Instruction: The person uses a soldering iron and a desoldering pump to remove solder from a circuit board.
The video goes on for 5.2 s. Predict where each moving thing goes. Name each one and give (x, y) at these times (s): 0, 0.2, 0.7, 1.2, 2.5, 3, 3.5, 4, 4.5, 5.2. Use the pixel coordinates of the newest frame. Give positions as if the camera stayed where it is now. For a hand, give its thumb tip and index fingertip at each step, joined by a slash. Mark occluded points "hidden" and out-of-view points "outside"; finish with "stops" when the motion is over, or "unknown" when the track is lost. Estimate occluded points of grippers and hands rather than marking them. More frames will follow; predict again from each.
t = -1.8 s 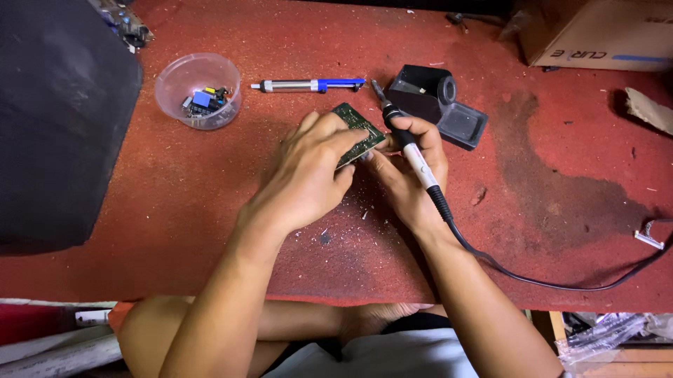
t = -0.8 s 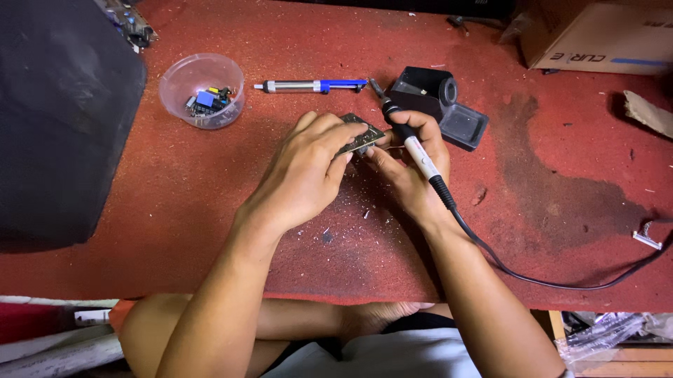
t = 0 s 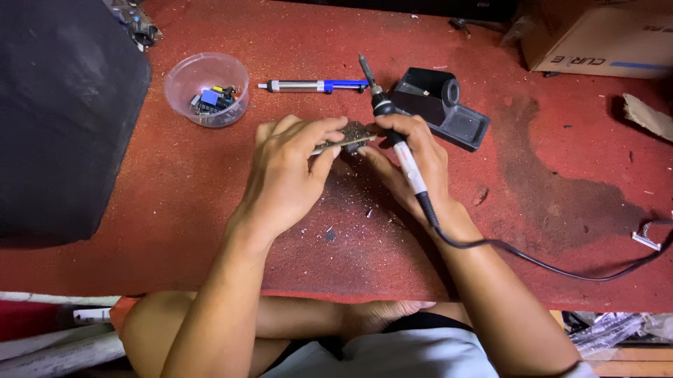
green circuit board: (347, 136) (340, 124) (341, 88) (341, 83) (331, 159) (332, 170) stops
black and white soldering iron: (401, 145) (410, 114) (400, 53) (399, 55) (435, 168) (521, 176) (498, 193) (484, 201) stops
left hand: (334, 152)/(346, 126) (319, 125)/(324, 93) (355, 117)/(323, 51) (361, 83)/(323, 53) (349, 184)/(343, 181) (355, 203)/(352, 192) (347, 221)/(352, 196) (363, 216)/(359, 193) stops
right hand: (365, 151)/(384, 120) (367, 125)/(393, 90) (363, 82)/(381, 48) (355, 80)/(379, 48) (407, 173)/(410, 146) (519, 173)/(500, 152) (474, 182)/(473, 181) (461, 191)/(459, 193) (463, 189)/(459, 192) (456, 188)/(453, 192)

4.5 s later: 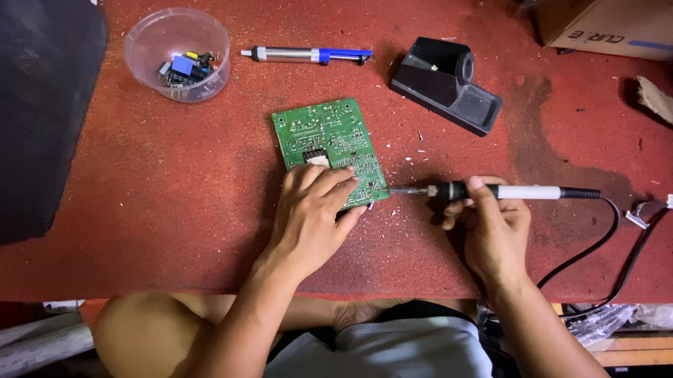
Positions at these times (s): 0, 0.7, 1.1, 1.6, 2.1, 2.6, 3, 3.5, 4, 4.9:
black and white soldering iron: (494, 192) (492, 190) (494, 204) (494, 202) (493, 205) (490, 222) (482, 243) (447, 278) stops
left hand: (364, 208)/(359, 181) (365, 209)/(359, 182) (364, 209)/(358, 182) (363, 209)/(359, 181) (364, 208)/(359, 182) (364, 209)/(351, 149) stops
right hand: (473, 180)/(468, 182) (465, 178)/(461, 182) (462, 194)/(462, 193) (465, 197)/(461, 192) (462, 200)/(459, 193) (457, 213)/(459, 209) (451, 235)/(454, 232) (422, 266)/(425, 255) stops

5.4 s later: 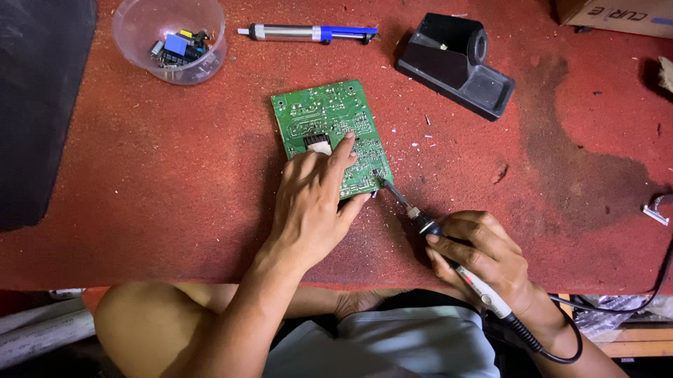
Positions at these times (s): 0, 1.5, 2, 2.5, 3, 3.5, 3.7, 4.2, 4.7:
black and white soldering iron: (455, 266) (526, 238) (526, 234) (525, 234) (508, 239) (427, 183) (425, 183) stops
blue and silver desoldering pump: (308, 34) (308, 34) (312, 32) outside (292, 132) (295, 145) (300, 143) (305, 138) (345, 141)
left hand: (366, 196)/(352, 135) (374, 189)/(385, 175) (329, 50)/(332, 11) (329, 17)/outside (333, 143)/(315, 127) (336, 155)/(318, 138) (339, 154)/(321, 136) (344, 152)/(326, 133) (376, 160)/(366, 139)
right hand: (429, 252)/(430, 241) (508, 214)/(522, 205) (507, 211)/(520, 204) (503, 213)/(516, 202) (485, 229)/(490, 205) (390, 193)/(404, 160) stops

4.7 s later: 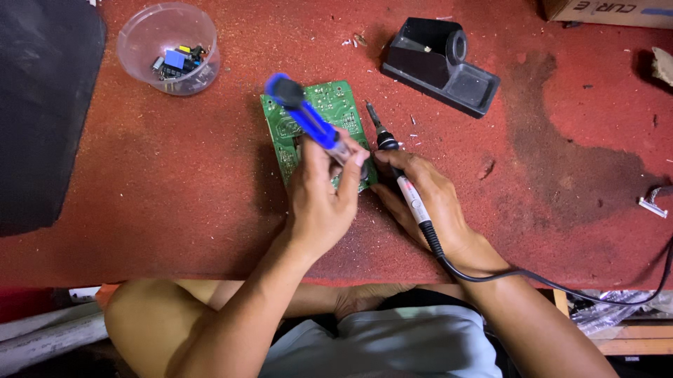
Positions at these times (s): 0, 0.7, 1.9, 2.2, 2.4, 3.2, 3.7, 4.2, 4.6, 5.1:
green circuit board: (318, 142) (318, 142) (318, 142) (318, 142) (319, 144) (327, 127) (343, 120) (340, 121) (335, 121) (325, 132)
black and white soldering iron: (402, 176) (407, 171) (414, 165) (407, 167) (410, 167) (458, 176) (472, 186) (429, 141) (430, 94) (401, 104)
blue and silver desoldering pump: (328, 139) (297, 134) (229, 145) (211, 158) (245, 161) (208, 169) (244, 159) (240, 160) (241, 162) (243, 169)
left hand: (352, 154)/(341, 135) (331, 142)/(314, 127) (275, 141)/(258, 122) (228, 142)/(228, 132) (285, 150)/(287, 150) (259, 141)/(257, 142) (291, 145)/(291, 144) (284, 144)/(287, 143) (285, 147)/(290, 145) (286, 150)/(290, 150)
right hand: (375, 187)/(381, 157) (376, 185)/(388, 149) (372, 186)/(388, 143) (373, 188)/(385, 144) (375, 181)/(384, 147) (429, 156)/(439, 142) (454, 173)/(463, 147) (372, 139)/(420, 96) (379, 96)/(432, 43) (339, 117)/(369, 65)

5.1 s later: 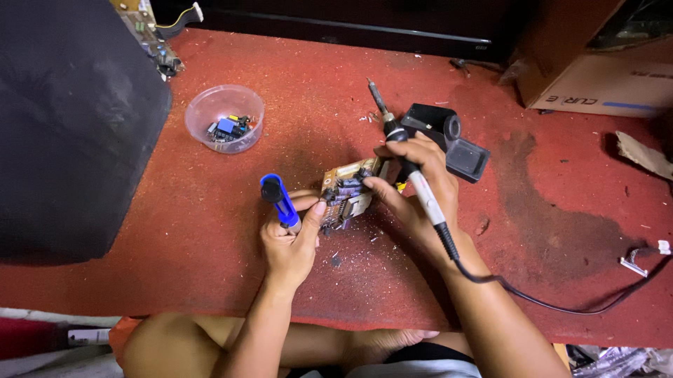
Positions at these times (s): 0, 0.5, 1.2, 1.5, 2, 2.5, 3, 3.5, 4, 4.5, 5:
green circuit board: (353, 190) (342, 184) (339, 202) (348, 200) stops
black and white soldering iron: (414, 173) (402, 208) (385, 231) (391, 224) (492, 213) (468, 230) (471, 229) (487, 225) (484, 223) (463, 229) (460, 253)
blue and silver desoldering pump: (288, 216) (268, 214) (248, 226) (222, 222) (269, 177) (273, 187) (280, 182) (296, 215) (305, 212) (295, 205) (290, 210)
left hand: (319, 203)/(323, 202) (293, 195)/(302, 188) (275, 198)/(278, 194) (234, 193)/(254, 186) (247, 171)/(279, 148) (223, 171)/(280, 198) (253, 166)/(282, 153) (225, 199)/(303, 230) (287, 191)/(298, 157) (267, 196)/(293, 168) (258, 206)/(288, 175)
right hand: (365, 179)/(391, 146) (361, 197)/(377, 179) (356, 230)/(360, 212) (366, 241)/(369, 214) (512, 197)/(460, 195) (439, 216)/(442, 224) (442, 214)/(446, 223) (464, 204)/(467, 220) (459, 203)/(462, 218) (435, 214)/(440, 222) (424, 240)/(433, 242)

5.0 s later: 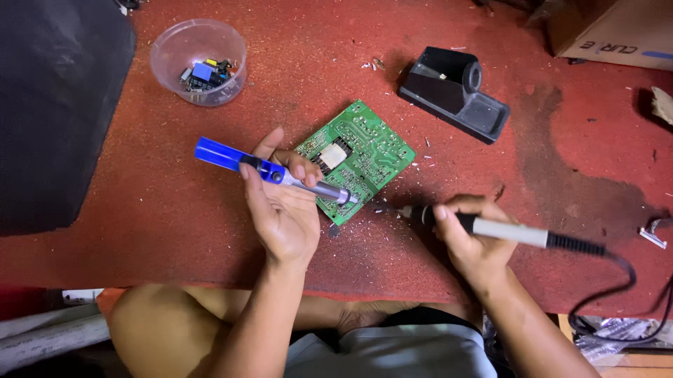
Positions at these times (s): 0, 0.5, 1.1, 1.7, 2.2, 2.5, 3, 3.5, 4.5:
black and white soldering iron: (474, 225) (434, 289) (433, 288) (434, 288) (433, 287) (436, 287) (470, 276) (527, 260) (473, 236)
blue and silver desoldering pump: (281, 175) (282, 178) (282, 179) (283, 179) (283, 179) (293, 176) (331, 165) (374, 174) (297, 153)
left hand: (241, 170)/(277, 132) (248, 176)/(282, 139) (249, 177)/(283, 142) (252, 178)/(283, 141) (252, 178)/(284, 142) (260, 176)/(296, 138) (346, 173)/(351, 132) (391, 182)/(391, 158) (282, 147)/(293, 115)
right hand: (433, 208)/(443, 211) (399, 265)/(408, 256) (399, 265)/(409, 257) (401, 262)/(410, 258) (401, 263)/(410, 260) (404, 263)/(413, 255) (443, 248)/(451, 251) (507, 226)/(513, 236) (434, 226)/(445, 219)

